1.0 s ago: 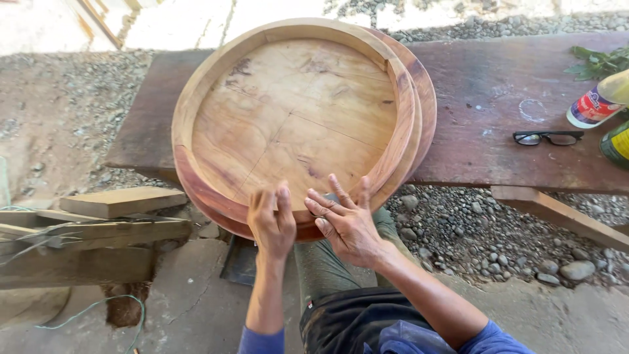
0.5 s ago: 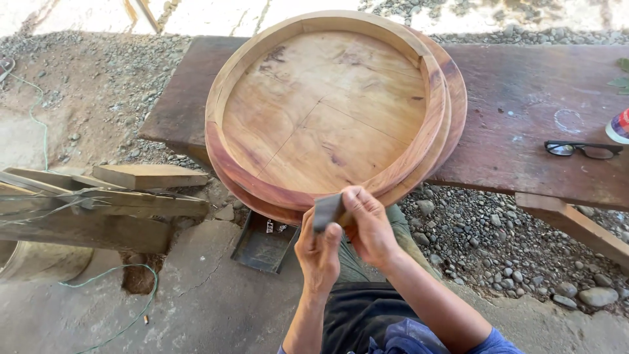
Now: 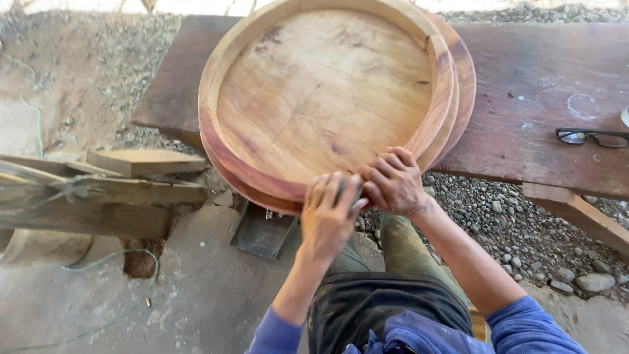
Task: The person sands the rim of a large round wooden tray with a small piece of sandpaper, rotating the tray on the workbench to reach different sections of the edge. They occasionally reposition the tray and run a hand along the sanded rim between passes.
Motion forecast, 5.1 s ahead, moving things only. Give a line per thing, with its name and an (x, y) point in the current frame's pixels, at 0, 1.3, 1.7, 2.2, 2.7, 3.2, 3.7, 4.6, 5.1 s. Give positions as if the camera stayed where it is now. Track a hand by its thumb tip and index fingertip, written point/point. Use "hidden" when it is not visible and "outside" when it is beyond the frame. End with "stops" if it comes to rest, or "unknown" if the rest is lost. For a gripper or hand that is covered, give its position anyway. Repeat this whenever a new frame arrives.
small dark gray sandpaper piece: (345, 192) hidden (304, 199) (383, 175) (426, 137) (435, 105) (444, 76) (435, 156) hidden
left hand: (359, 201)/(347, 177) (246, 174)/(244, 155) (295, 200)/(293, 182) (383, 185)/(375, 162) (425, 148)/(421, 123) (441, 91)/(452, 76) (441, 69)/(449, 56) (431, 170)/(424, 147) (364, 199)/(354, 178)
right hand: (363, 184)/(363, 170) (432, 111)/(439, 73) (442, 99)/(460, 69) (420, 162)/(438, 134) (438, 123)/(445, 100) (448, 92)/(452, 75) (453, 91)/(453, 78) (452, 108)/(455, 97) (455, 107)/(458, 96)

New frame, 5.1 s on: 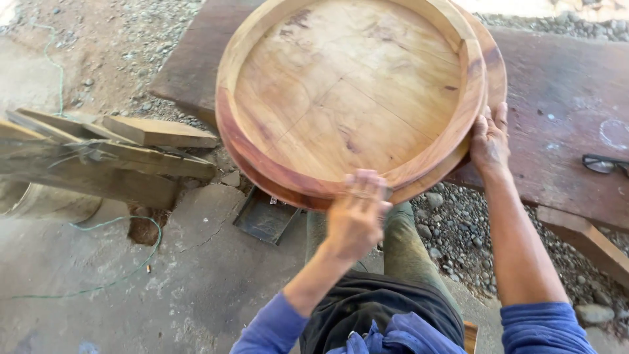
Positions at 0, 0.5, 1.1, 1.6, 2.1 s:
small dark gray sandpaper piece: hidden hidden (272, 170) (255, 142) (220, 115)
left hand: (373, 200)/(366, 177) (299, 189)/(294, 167) (267, 172)/(263, 156) (254, 146)/(249, 131) (215, 121)/(213, 111)
right hand: (481, 116)/(486, 104) (484, 119)/(488, 113) (326, 178)/(334, 174) (316, 193)/(337, 181) (313, 198)/(338, 181)

